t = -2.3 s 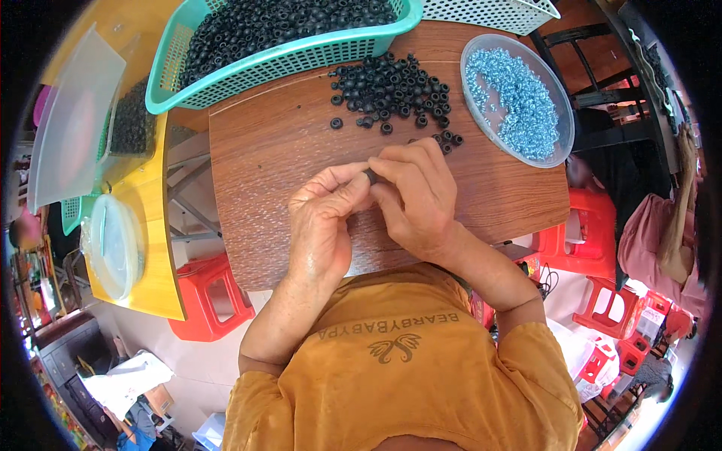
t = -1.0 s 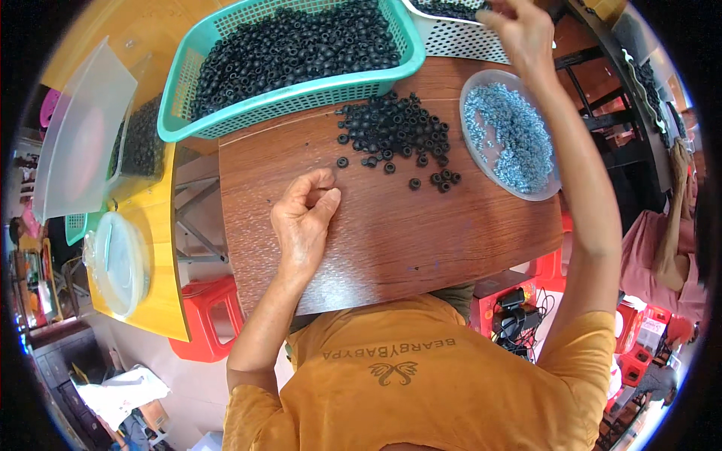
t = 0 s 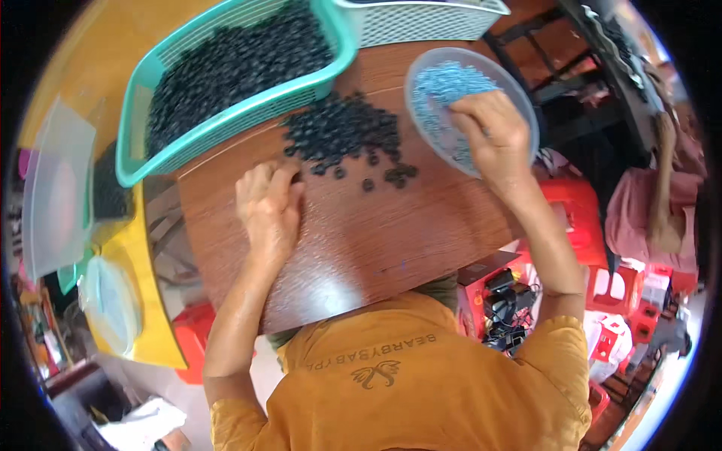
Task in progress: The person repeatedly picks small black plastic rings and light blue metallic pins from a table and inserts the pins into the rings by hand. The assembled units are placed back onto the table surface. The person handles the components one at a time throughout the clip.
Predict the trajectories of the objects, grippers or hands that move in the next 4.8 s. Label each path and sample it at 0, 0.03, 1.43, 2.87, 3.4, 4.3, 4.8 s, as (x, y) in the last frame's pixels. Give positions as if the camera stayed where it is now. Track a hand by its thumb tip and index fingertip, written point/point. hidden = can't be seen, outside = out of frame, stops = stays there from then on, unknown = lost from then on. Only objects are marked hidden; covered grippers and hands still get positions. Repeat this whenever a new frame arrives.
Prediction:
black plastic ring: (297, 177) (296, 177) (343, 230) (317, 223) (311, 225) (318, 233) (300, 228)
light blue metallic spring pin: hidden hidden (452, 118) (341, 195) (321, 225) hidden hidden
left hand: (296, 186)/(295, 168) (295, 186)/(294, 170) (333, 223)/(344, 214) (313, 223)/(316, 210) (301, 225)/(306, 214) (315, 235)/(310, 226) (296, 230)/(296, 222)
right hand: (457, 114)/(457, 108) (458, 115)/(459, 109) (458, 113)/(456, 114) (351, 195)/(355, 192) (329, 223)/(333, 221) (325, 221)/(337, 231) (327, 175)/(325, 174)

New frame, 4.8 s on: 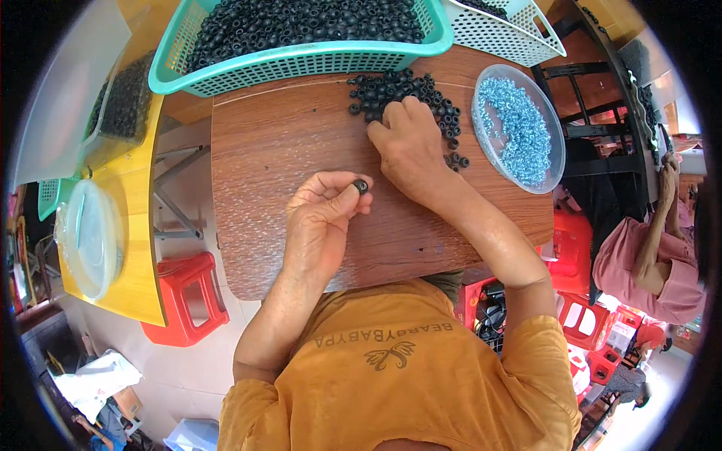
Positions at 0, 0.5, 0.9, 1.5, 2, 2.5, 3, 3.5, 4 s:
black plastic ring: (360, 186) (363, 181) (368, 183) (376, 186) (379, 187) (384, 194) (377, 188) (380, 190) (382, 193)
small black plastic plug: hidden (374, 175) (380, 182) (384, 181) (386, 179) (389, 184) (393, 184) hidden hidden
left hand: (352, 188)/(351, 179) (352, 182)/(352, 174) (358, 187)/(357, 176) (367, 190)/(365, 179) (372, 192)/(368, 179) (377, 197)/(373, 186) (370, 191)/(368, 182) (375, 197)/(366, 183) (380, 202)/(369, 187)
right hand: (385, 143)/(385, 142) (386, 180)/(387, 171) (388, 192)/(390, 180) (393, 191)/(396, 181) (392, 192)/(396, 182) (396, 187)/(393, 180) (404, 183)/(397, 179) (394, 195)/(398, 187) (396, 197)/(403, 195)

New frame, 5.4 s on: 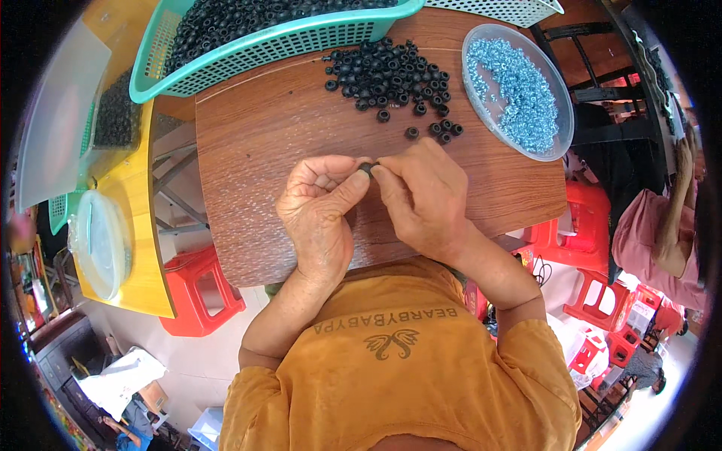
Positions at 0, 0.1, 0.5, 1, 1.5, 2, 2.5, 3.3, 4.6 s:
black plastic ring: (365, 168) (364, 169) (364, 167) (359, 169) (372, 177) (369, 182) (402, 178) hidden hidden
black plastic ring: (384, 115) (384, 115) (384, 115) (384, 115) (384, 115) (384, 115) (384, 115) (380, 120) (388, 162)
left hand: (362, 174)/(345, 162) (360, 174)/(343, 162) (356, 172)/(344, 162) (350, 170)/(338, 160) (363, 178)/(353, 166) (360, 181)/(353, 170) (371, 172)/(371, 158) (370, 133)/(375, 118) (383, 166)/(382, 149)
right hand: (384, 173)/(389, 171) (382, 174)/(386, 168) (379, 178)/(384, 169) (370, 179)/(377, 168) (380, 190)/(396, 184) (385, 195)/(395, 195) (411, 183)/(429, 183) outside (398, 156)/(400, 155)

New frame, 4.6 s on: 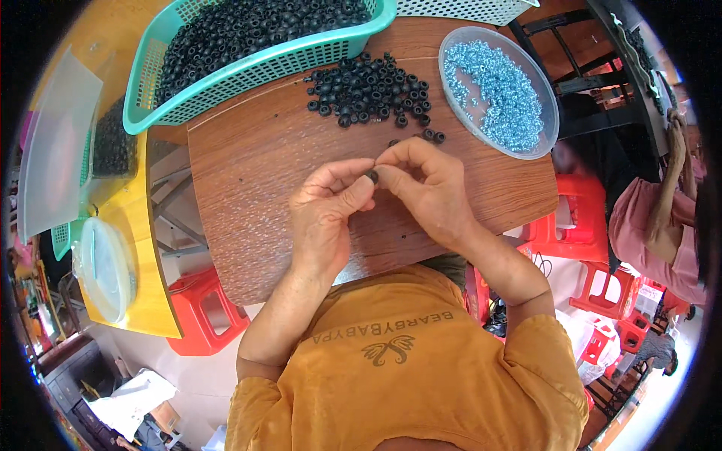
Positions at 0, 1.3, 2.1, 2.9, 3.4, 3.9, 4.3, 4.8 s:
black plastic ring: (371, 177) (343, 175) (343, 180) (332, 176) (334, 178) (349, 178) (351, 182) (353, 183)
left hand: (367, 181)/(365, 165) (342, 181)/(340, 164) (338, 183)/(340, 170) (326, 180)/(328, 167) (329, 183)/(331, 169) (342, 181)/(345, 166) (348, 186)/(346, 169) (346, 187)/(351, 170)
right hand: (382, 170)/(384, 169) (364, 176)/(371, 175) (365, 152)/(370, 149) (369, 161)/(372, 158) (365, 176)/(369, 167) (367, 182)/(360, 171) (371, 185)/(367, 175) (370, 182)/(368, 170)

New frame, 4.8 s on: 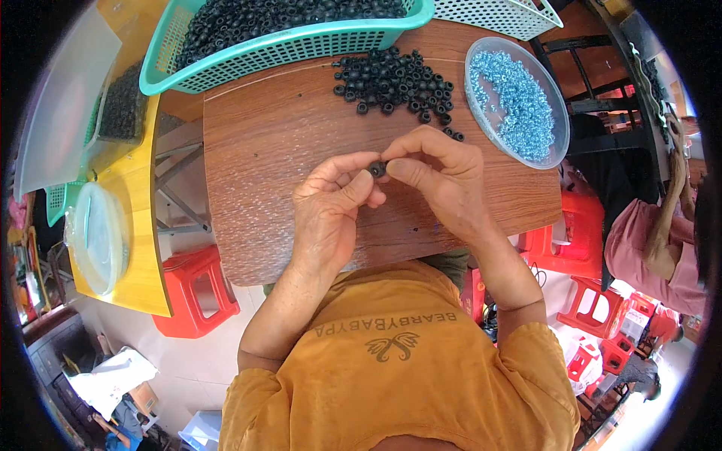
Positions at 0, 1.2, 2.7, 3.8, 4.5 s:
small black plastic plug: hidden (385, 164) (370, 169) hidden hidden
right hand: (393, 170)/(392, 158) (395, 167)/(393, 155) (381, 167)/(377, 155) (396, 169)/(395, 149) (401, 162)/(394, 145)

